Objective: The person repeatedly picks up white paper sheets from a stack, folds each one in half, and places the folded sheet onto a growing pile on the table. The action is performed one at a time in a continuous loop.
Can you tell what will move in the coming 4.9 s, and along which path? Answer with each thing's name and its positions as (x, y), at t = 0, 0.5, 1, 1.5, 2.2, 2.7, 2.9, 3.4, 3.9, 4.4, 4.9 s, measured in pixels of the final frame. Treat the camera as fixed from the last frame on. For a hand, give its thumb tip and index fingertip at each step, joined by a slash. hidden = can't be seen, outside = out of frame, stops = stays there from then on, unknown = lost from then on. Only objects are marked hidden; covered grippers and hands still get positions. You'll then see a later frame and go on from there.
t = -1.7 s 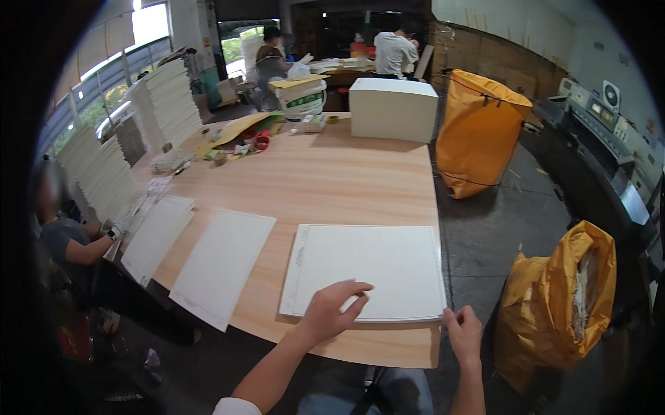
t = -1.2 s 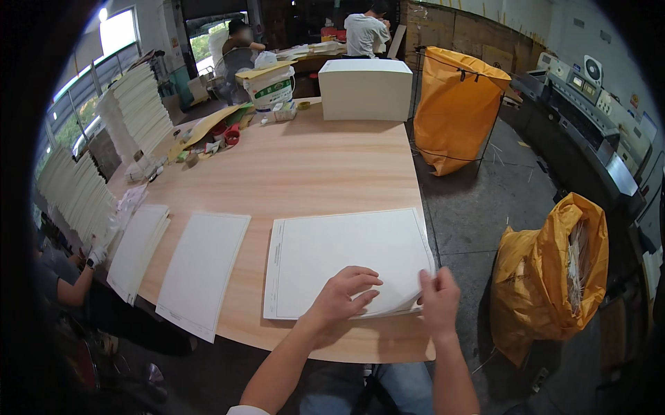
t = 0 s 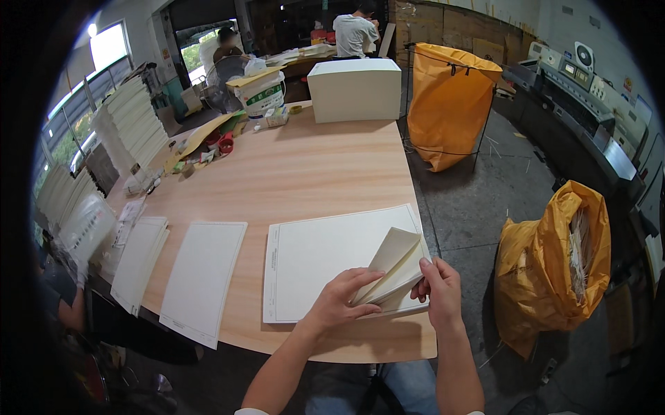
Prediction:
batch of white paper sheets: (348, 261) (348, 261) (352, 260) (353, 262) (367, 287) (354, 303) (295, 288) (199, 273) (204, 272) stops
left hand: (379, 308)/(382, 272) (379, 309)/(385, 279) (377, 304)/(386, 283) (379, 312)/(389, 287) (305, 360)/(307, 351) (313, 363)/(315, 348) (254, 355)/(256, 339) (192, 317)/(195, 310) (200, 334)/(199, 331) (282, 330)/(266, 317) (274, 325)/(259, 312)
right hand: (423, 258)/(425, 281) (427, 256)/(425, 279) (427, 259)/(428, 280) (384, 317)/(387, 302) (381, 331)/(384, 314) (393, 340)/(393, 318) (393, 337)/(393, 311) (393, 337)/(392, 311) (409, 332)/(416, 307) (417, 318)/(434, 306) (425, 313)/(435, 311)

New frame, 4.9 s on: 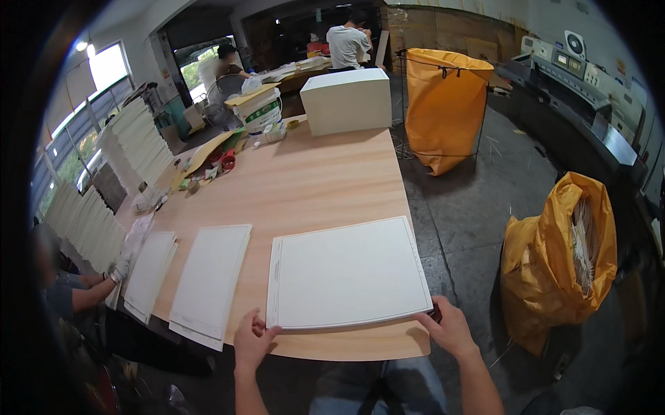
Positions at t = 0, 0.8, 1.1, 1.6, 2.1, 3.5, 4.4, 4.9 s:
batch of white paper sheets: hidden (343, 271) (341, 270) (341, 269) (341, 270) (345, 270) (366, 314) (225, 269)
stack of white bordered paper: (347, 275) (345, 295) stops
left hand: (277, 329)/(263, 317) (367, 309)/(371, 296) (371, 321)/(373, 288) (362, 299)/(368, 278) (367, 304)/(369, 275) (371, 323)/(384, 300) (298, 377)/(312, 371) (201, 343)/(201, 328)
right hand: (418, 311)/(430, 309) (417, 272)/(425, 292) (412, 266)/(413, 284) (404, 265)/(412, 286) (404, 267)/(411, 286) (373, 329)/(380, 314) (393, 360)/(395, 340) (392, 355)/(395, 330)

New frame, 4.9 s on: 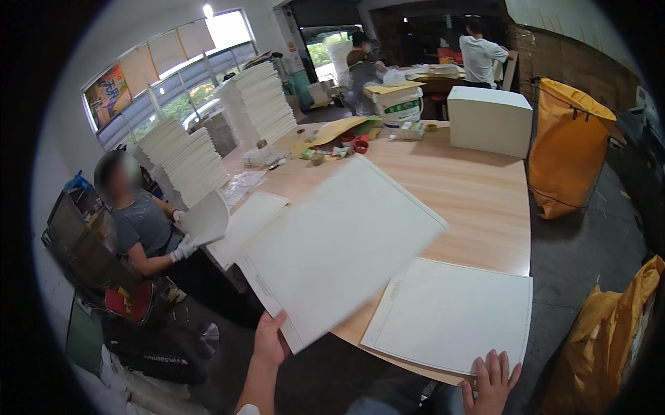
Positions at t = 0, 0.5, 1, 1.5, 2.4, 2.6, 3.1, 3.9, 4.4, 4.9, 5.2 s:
batch of white paper sheets: (338, 249) (315, 258) stops
left hand: (285, 312)/(291, 297) (279, 293)/(285, 289) (331, 311)/(331, 307) (465, 348)/(473, 343) (462, 365)/(476, 336) (462, 363)/(477, 328) (463, 367)/(478, 341) (463, 364)/(477, 341) (461, 365)/(473, 339) (462, 350)/(478, 338) (463, 365)/(476, 343)
right hand: (463, 385)/(478, 362) (465, 385)/(480, 362) (521, 377)/(516, 379) (524, 356)/(518, 366) (532, 319)/(517, 335) (539, 318)/(519, 336) (524, 320)/(514, 332) (525, 319)/(521, 339) (539, 317)/(520, 340) (527, 322)/(520, 343) (529, 322)/(520, 342)

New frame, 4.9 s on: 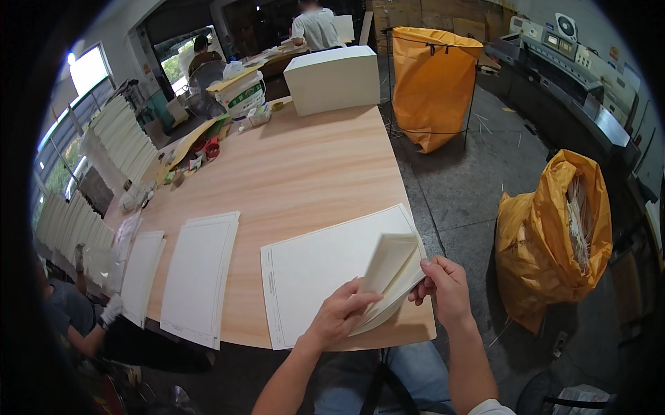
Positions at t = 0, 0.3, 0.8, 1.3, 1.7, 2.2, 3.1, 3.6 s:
batch of white paper sheets: (344, 273) (344, 273) (347, 273) (344, 274) (354, 290) (294, 283) (195, 271) (189, 278)
left hand: (371, 310)/(380, 293) (380, 324)/(380, 298) (380, 323)/(382, 298) (274, 338)/(273, 326) (301, 367)/(300, 363) (264, 348)/(273, 339) (202, 327)/(211, 320) (325, 396)/(327, 393)
right hand: (424, 259)/(428, 282) (426, 259)/(427, 281) (393, 323)/(401, 308) (371, 344)/(385, 324) (401, 349)/(406, 326) (408, 338)/(402, 317) (404, 341)/(394, 320) (417, 336)/(420, 310)

